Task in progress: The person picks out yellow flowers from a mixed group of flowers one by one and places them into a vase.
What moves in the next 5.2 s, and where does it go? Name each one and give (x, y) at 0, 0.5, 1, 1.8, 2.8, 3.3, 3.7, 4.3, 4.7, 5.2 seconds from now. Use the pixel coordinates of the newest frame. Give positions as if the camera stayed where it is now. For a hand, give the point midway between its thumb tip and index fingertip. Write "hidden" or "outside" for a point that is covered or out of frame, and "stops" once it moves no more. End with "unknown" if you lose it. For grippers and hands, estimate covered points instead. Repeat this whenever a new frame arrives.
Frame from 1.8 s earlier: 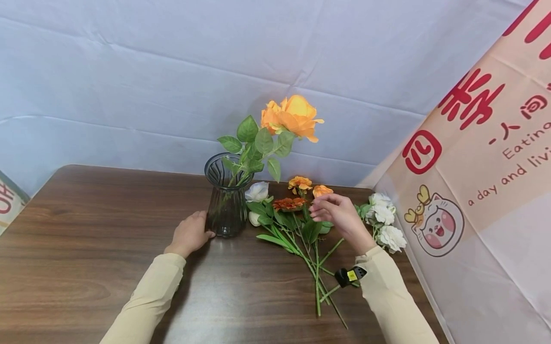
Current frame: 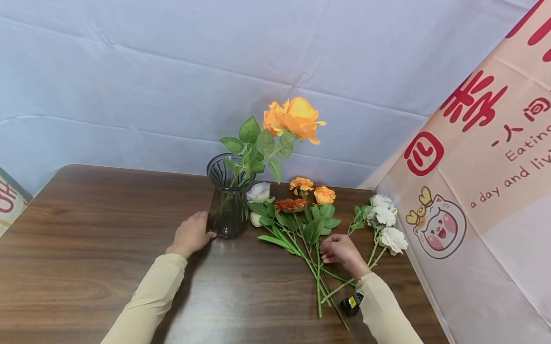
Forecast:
small yellow-orange rose: (319, 235) (319, 235) (319, 235) (318, 234) (320, 234) (321, 234) (322, 235) (327, 233) (330, 230) (333, 228)

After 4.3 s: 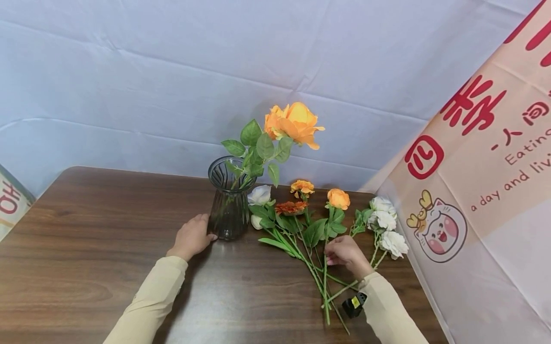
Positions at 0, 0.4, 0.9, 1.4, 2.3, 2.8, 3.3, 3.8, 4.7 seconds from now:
small yellow-orange rose: (327, 236) (330, 233) (333, 230) (337, 229) (339, 227) (337, 222) (331, 217) (329, 212) (327, 202)
right hand: (331, 251) (333, 245) (335, 241) (338, 239) (341, 234) (340, 230) (336, 223) (326, 221) (325, 207)

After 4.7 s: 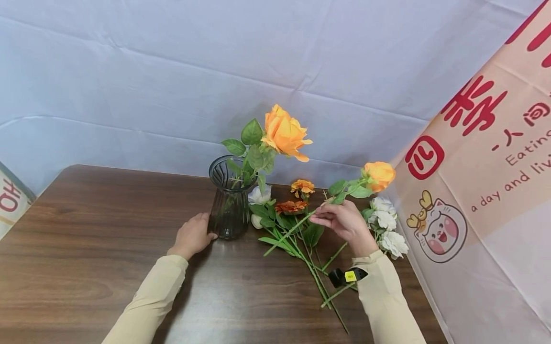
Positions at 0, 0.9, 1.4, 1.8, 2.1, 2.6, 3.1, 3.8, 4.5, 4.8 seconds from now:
small yellow-orange rose: (327, 202) (325, 190) (323, 182) (324, 173) (325, 165) (327, 160) (327, 156) (320, 156) (309, 158) (306, 159)
right hand: (325, 207) (322, 194) (321, 185) (322, 176) (324, 168) (327, 159) (322, 157) (313, 160) (296, 163) (294, 163)

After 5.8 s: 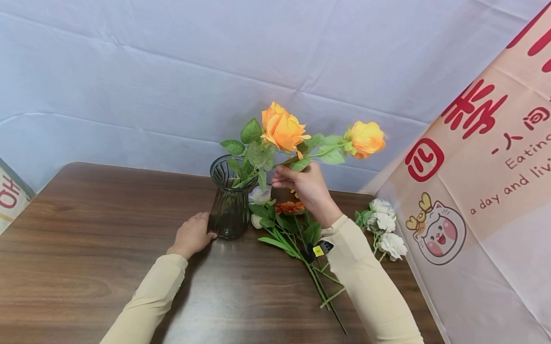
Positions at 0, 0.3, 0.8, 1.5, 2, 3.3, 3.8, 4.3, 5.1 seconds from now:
small yellow-orange rose: (297, 161) (294, 160) (292, 160) (284, 166) stops
right hand: (282, 166) (280, 166) (279, 166) (270, 172) (267, 176) (297, 186) (310, 194) (326, 199) (336, 207)

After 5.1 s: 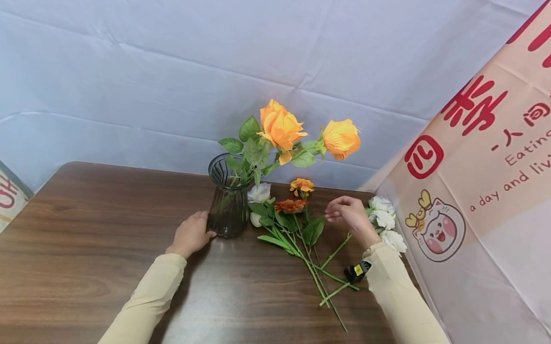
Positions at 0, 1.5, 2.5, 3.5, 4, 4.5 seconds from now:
right hand: (335, 205) (330, 229) (321, 236) (309, 246) (310, 249) (312, 250)

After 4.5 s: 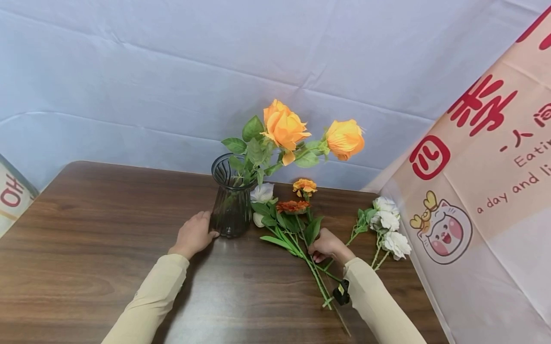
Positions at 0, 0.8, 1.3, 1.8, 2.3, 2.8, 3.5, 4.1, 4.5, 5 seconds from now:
dark orange sunflower: (305, 236) (308, 235) (311, 228) (313, 226) (315, 225) (316, 224) (318, 223) (321, 222) (323, 219) (324, 214)
right hand: (315, 251) (317, 246) (319, 235) (320, 235) (321, 230) (321, 227) (322, 226) (324, 226) (328, 220) (332, 214)

